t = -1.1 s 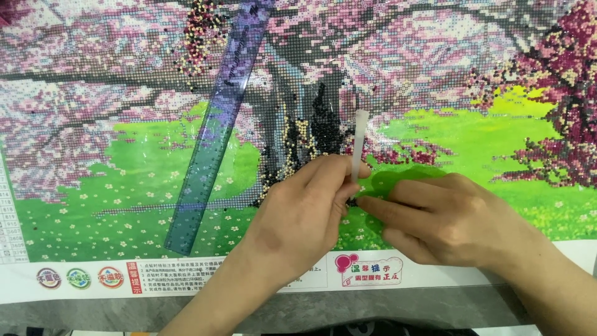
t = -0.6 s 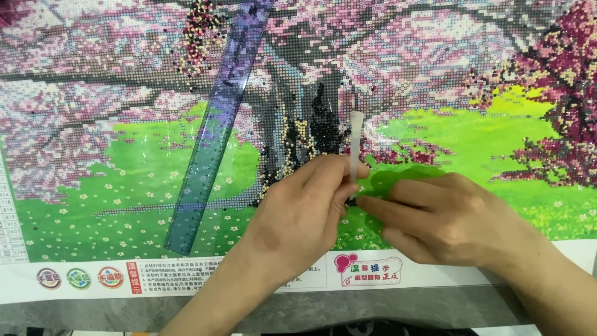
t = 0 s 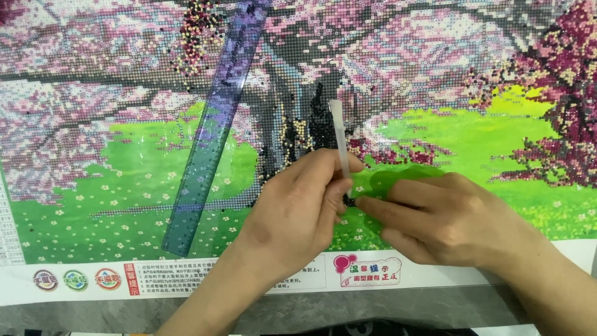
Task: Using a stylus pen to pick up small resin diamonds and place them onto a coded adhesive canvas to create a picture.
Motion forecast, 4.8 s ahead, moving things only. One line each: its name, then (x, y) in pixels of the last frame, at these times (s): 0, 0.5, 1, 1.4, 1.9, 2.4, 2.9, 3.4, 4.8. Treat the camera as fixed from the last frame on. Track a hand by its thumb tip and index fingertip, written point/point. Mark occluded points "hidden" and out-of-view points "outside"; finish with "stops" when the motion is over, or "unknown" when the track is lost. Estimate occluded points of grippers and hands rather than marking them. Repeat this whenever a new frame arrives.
translucent white stylus pen: (342, 148) (348, 150) (348, 149) (348, 149) (340, 148) (341, 147) (347, 147) (350, 147) (370, 272)
left hand: (344, 185)/(353, 170) (347, 187)/(356, 175) (347, 187)/(358, 170) (347, 186)/(357, 171) (343, 184)/(352, 172) (343, 185)/(354, 172) (347, 184)/(357, 167) (349, 186)/(357, 170) (340, 285)/(339, 274)

